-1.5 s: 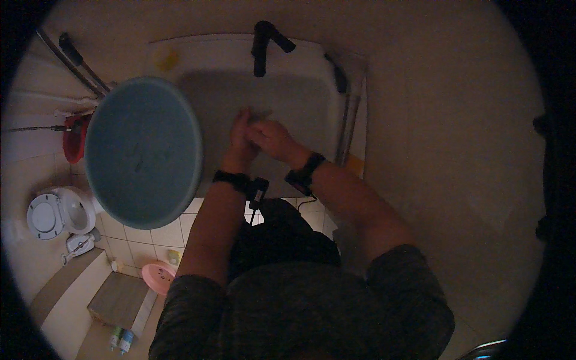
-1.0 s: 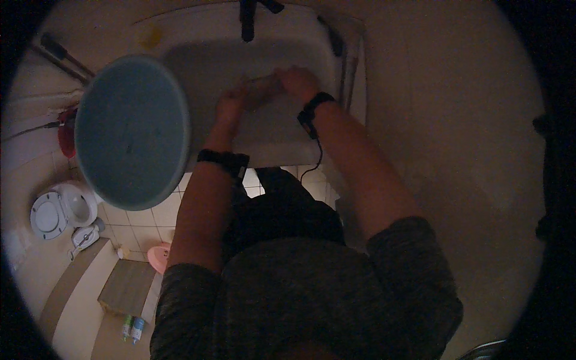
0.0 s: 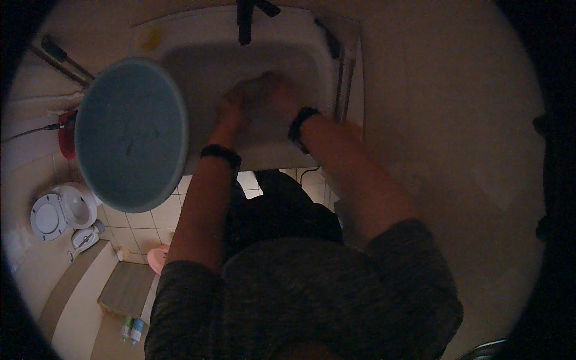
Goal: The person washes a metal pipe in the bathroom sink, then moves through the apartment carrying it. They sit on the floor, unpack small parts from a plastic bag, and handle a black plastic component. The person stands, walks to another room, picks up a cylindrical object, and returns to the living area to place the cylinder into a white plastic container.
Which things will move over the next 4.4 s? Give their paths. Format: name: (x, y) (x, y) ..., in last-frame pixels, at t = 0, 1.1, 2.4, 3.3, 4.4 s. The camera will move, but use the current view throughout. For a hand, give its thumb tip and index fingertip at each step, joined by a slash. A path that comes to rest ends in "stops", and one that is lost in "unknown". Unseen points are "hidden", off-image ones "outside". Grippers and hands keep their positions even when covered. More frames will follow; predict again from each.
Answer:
small grey-green cloth: (256, 92) (239, 100) (243, 77) hidden hidden
left hand: (246, 104)/(243, 89) (230, 80)/(242, 81) (250, 79)/(241, 78) (222, 74)/(240, 73) (232, 64)/(229, 60)
right hand: (261, 89)/(260, 79) (235, 90)/(240, 88) (244, 68)/(235, 74) (231, 69)/(232, 60) (234, 62)/(222, 70)

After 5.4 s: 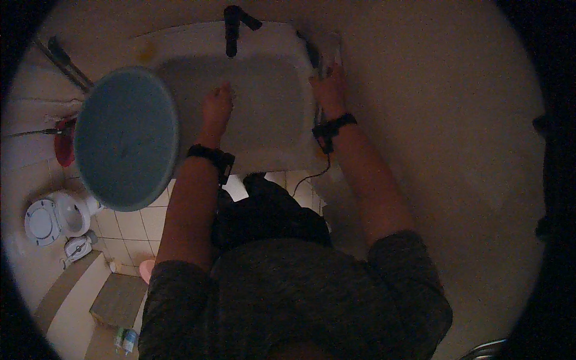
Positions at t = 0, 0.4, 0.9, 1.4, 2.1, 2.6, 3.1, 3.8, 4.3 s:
small grey-green cloth: hidden (223, 88) (190, 98) (103, 250) (140, 291) (144, 286) (157, 291) (155, 272) (163, 265)
metal pipe with clear vacuum nozzle: (328, 79) (326, 80) (315, 95) (307, 85) (293, 107) (291, 110) (280, 109) (289, 120) (328, 85)
left hand: (233, 92)/(230, 93) (232, 87)/(228, 88) (187, 83)/(186, 88) (94, 249)/(94, 247) (129, 287)/(132, 288) (134, 281)/(140, 287) (146, 287)/(151, 292) (142, 267)/(144, 270) (151, 262)/(153, 261)
right hand: (314, 76)/(331, 64) (311, 76)/(327, 68) (307, 67)/(321, 64) (304, 71)/(312, 66) (294, 110)/(292, 102) (292, 108)/(289, 100) (279, 106)/(280, 104) (299, 109)/(292, 104) (330, 74)/(328, 74)

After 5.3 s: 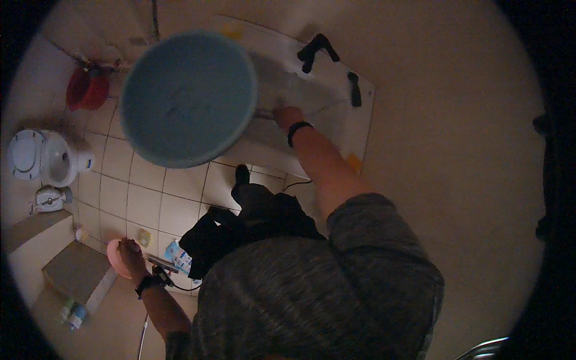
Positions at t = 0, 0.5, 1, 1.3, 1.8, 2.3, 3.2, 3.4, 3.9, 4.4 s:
small grey-green cloth: (131, 247) (135, 248) (138, 242) (134, 245) (138, 247) (137, 246) (130, 231) (129, 228) (129, 224) (128, 236)
metal pipe with clear vacuum nozzle: (272, 114) (266, 117) (265, 118) (267, 113) (304, 103) (331, 87) (330, 86) (355, 73) (405, 94) (374, 92)
left hand: (125, 240)/(127, 245) (126, 238)/(128, 241) (130, 234)/(131, 241) (130, 240)/(133, 246) (132, 240)/(133, 244) (127, 239)/(129, 242) (115, 225)/(123, 230) (114, 217)/(122, 221) (115, 213)/(123, 219) (114, 224)/(121, 234)
right hand: (279, 116)/(278, 115) (270, 118)/(269, 116) (269, 114)/(269, 113) (276, 117)/(273, 110) (312, 102)/(309, 99) (340, 81)/(343, 76) (347, 90)/(342, 81) (363, 85)/(367, 69) (399, 86)/(396, 83) (391, 88)/(377, 87)

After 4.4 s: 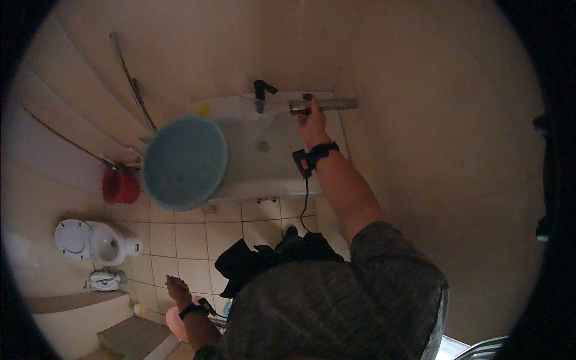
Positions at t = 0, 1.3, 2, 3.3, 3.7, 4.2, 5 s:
small grey-green cloth: (179, 284) (171, 289) (158, 272) (160, 279) (156, 272) (156, 235) (162, 182)
metal pipe with clear vacuum nozzle: (308, 107) (328, 114) (343, 116) (335, 100) (332, 100) (250, 115) (311, 150)
left hand: (166, 276)/(173, 282) (159, 278)/(168, 283) (150, 262)/(154, 269) (164, 271)/(169, 278) (162, 268)/(163, 272) (154, 252)/(156, 253) (169, 185)/(165, 183)
right hand: (316, 97)/(309, 102) (337, 119)/(328, 110) (351, 119)/(341, 106) (345, 96)/(333, 91) (341, 94)/(324, 90) (259, 112)/(246, 119) (286, 160)/(296, 166)

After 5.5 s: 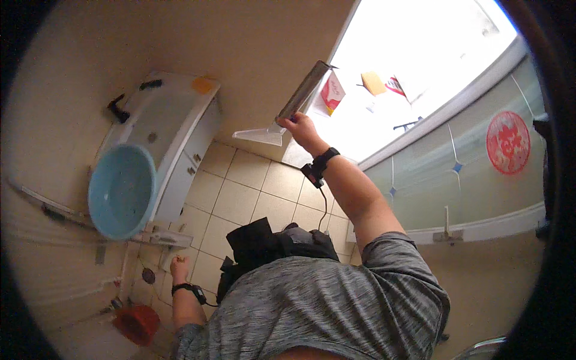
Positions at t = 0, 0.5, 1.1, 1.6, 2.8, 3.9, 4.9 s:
small grey-green cloth: (180, 258) (192, 209) (325, 121) (351, 85) (373, 57) (408, 78) (408, 80)
metal pipe with clear vacuum nozzle: (295, 103) (356, 115) (405, 105) (409, 96) (441, 89) (461, 138) (456, 147)
left hand: (188, 257)/(177, 258) (203, 212)/(193, 210) (331, 127)/(324, 122) (356, 90)/(350, 85) (378, 61)/(373, 60) (410, 81)/(407, 80) (409, 83)/(408, 82)
right hand: (280, 121)/(282, 121) (343, 123)/(342, 128) (394, 108)/(394, 112) (400, 96)/(400, 102) (437, 86)/(436, 88) (465, 140)/(461, 139) (461, 149)/(457, 150)

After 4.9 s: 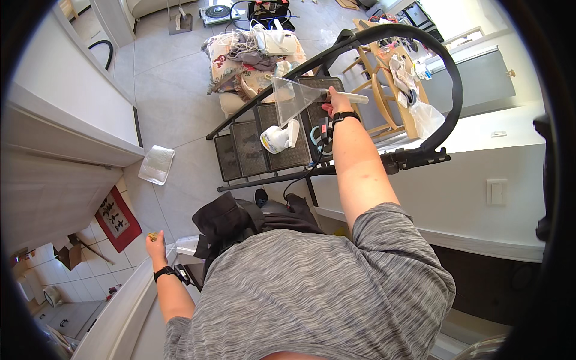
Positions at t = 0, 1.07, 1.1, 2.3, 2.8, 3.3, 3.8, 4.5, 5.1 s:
small grey-green cloth: (153, 237) (149, 232) (148, 232) (117, 227) (90, 202) (93, 114) (128, 16) outside outside
left hand: (162, 232)/(157, 234) (158, 228)/(153, 231) (156, 229)/(151, 231) (118, 223)/(121, 230) (98, 203)/(95, 201) (100, 116)/(99, 113) (130, 11)/(131, 15) outside (95, 58)/(93, 66)
right hand: (331, 87)/(327, 95) (293, 131)/(305, 117) (291, 135)/(303, 119) (231, 174)/(237, 160) (137, 141)/(147, 131) (135, 75)/(141, 73) (153, 12)/(156, 17) outside outside

